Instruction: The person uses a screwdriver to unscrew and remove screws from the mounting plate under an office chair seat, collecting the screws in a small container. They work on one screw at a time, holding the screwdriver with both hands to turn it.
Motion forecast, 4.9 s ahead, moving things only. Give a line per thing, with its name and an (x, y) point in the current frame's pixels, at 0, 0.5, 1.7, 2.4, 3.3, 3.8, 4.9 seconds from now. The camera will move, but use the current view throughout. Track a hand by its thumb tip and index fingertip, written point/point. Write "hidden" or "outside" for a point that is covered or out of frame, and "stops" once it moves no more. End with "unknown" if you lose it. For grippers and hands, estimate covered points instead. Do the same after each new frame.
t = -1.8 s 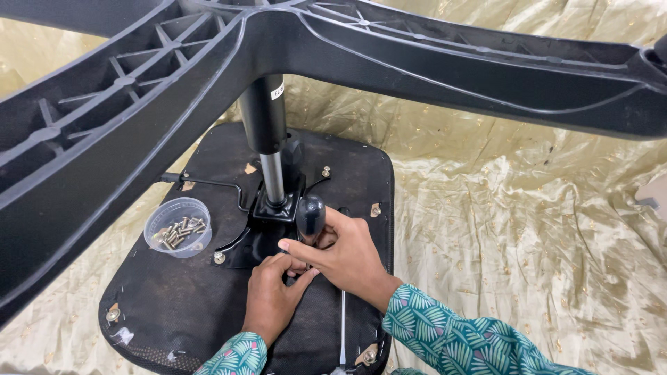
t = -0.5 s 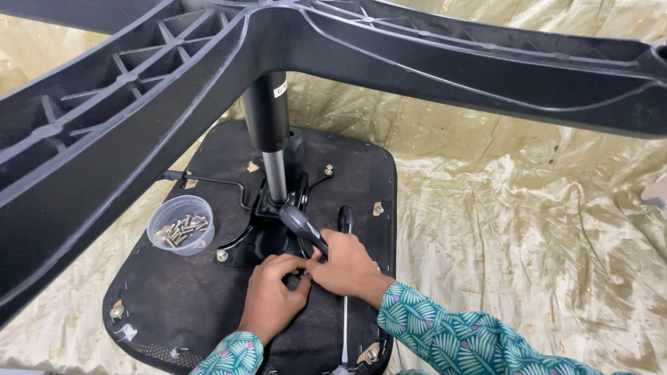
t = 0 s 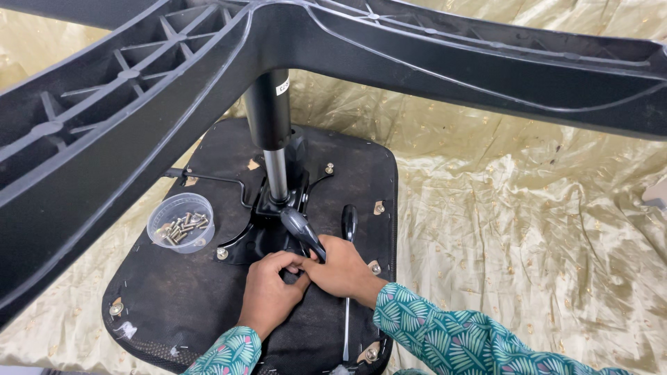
black-handled screwdriver: (310, 237) (310, 237) (318, 227) (314, 213) (308, 225) (324, 209) (314, 244)
right hand: (296, 261)/(321, 265) (311, 263)/(316, 262) (315, 238)/(317, 250) (302, 224)/(301, 220) (295, 244)/(303, 236) (300, 223)/(311, 217) (314, 265)/(323, 265)

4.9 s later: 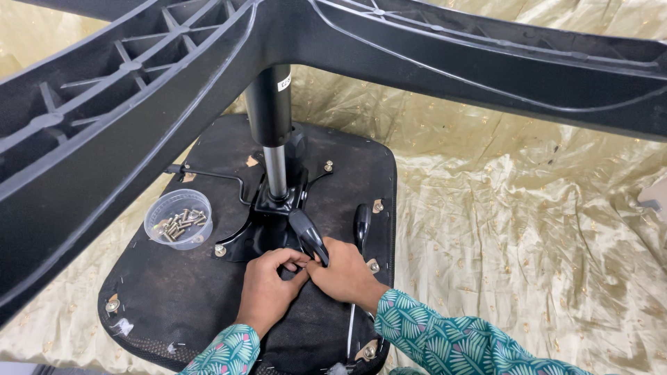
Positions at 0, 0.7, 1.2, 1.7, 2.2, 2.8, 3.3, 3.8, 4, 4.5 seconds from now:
black-handled screwdriver: (314, 242) (317, 206) (313, 218) (313, 215) (306, 227) (330, 233) (325, 229) (330, 212) (318, 232) (323, 238)
right hand: (314, 263)/(322, 263) (306, 218)/(310, 221) (297, 231)/(302, 228) (306, 237)/(301, 221) (288, 244)/(310, 236) (282, 246)/(327, 249) (309, 244)/(300, 233) (310, 224)/(333, 242) (303, 256)/(324, 261) (304, 262)/(326, 266)

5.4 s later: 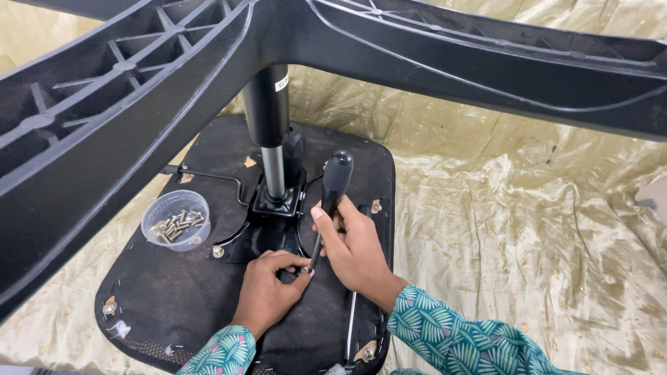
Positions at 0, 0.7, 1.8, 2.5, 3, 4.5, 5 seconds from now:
black-handled screwdriver: (329, 202) (318, 226) (322, 208) (323, 238) (322, 237) (305, 217) (300, 225)
left hand: (309, 274)/(308, 264) (311, 273)/(301, 265) (312, 276)/(307, 260) (309, 273)/(303, 252) (310, 272)/(302, 251) (310, 272)/(304, 264) (309, 272)/(302, 264)
right hand: (317, 214)/(316, 215) (292, 244)/(309, 236) (310, 219)/(319, 227) (309, 264)/(321, 264) (312, 263)/(324, 264) (303, 241)/(296, 232) (286, 245)/(305, 237)

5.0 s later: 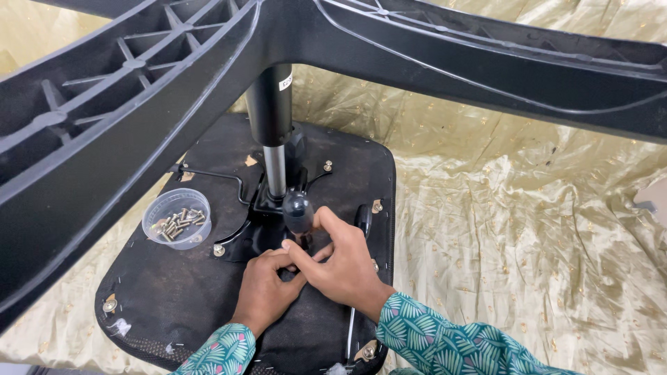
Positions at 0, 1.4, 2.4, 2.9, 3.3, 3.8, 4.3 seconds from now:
black-handled screwdriver: (300, 223) (315, 234) (316, 233) (315, 205) (311, 210) (314, 216) (316, 230)
right hand: (286, 242)/(305, 234) (304, 258)/(318, 259) (314, 245)/(312, 256) (306, 220)/(311, 224) (298, 226)/(299, 221) (306, 236)/(299, 219) (286, 244)/(307, 233)

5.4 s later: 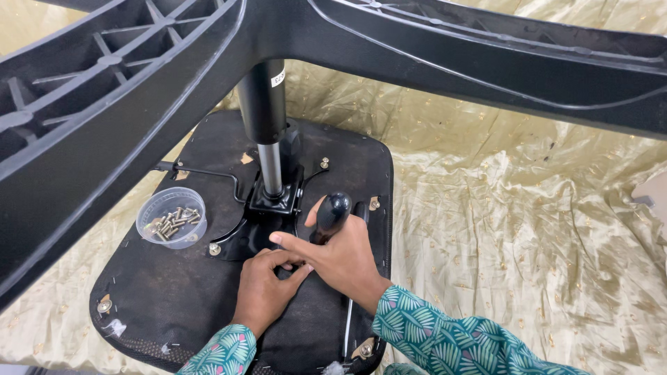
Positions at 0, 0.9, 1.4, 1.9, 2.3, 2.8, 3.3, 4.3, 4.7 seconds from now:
black-handled screwdriver: (327, 223) (315, 244) (317, 246) (316, 246) (317, 246) (322, 236) (318, 213) (294, 216) (303, 220)
right hand: (279, 238)/(313, 232) (305, 258)/(308, 261) (310, 259)/(311, 257) (308, 259)/(310, 258) (309, 258)/(311, 256) (304, 239)/(308, 242) (286, 215)/(309, 240) (286, 236)/(287, 225) (281, 240)/(296, 228)

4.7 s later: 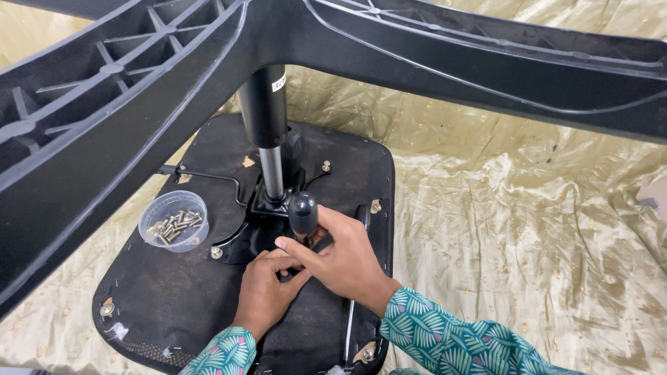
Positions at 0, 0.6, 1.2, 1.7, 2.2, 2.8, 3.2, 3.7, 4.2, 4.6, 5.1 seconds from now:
black-handled screwdriver: (303, 223) (304, 216) (307, 225) (326, 197) (307, 239) (306, 238) (312, 212) (312, 208) (299, 221) (294, 223) (313, 231)
right hand: (281, 243)/(297, 231) (294, 238)/(302, 231) (296, 243)/(290, 227) (315, 206)/(321, 219) (300, 266)/(316, 269) (304, 255)/(315, 265) (300, 226)/(308, 237) (296, 225)/(300, 220) (287, 241)/(290, 228) (284, 245)/(289, 232) (279, 246)/(309, 234)

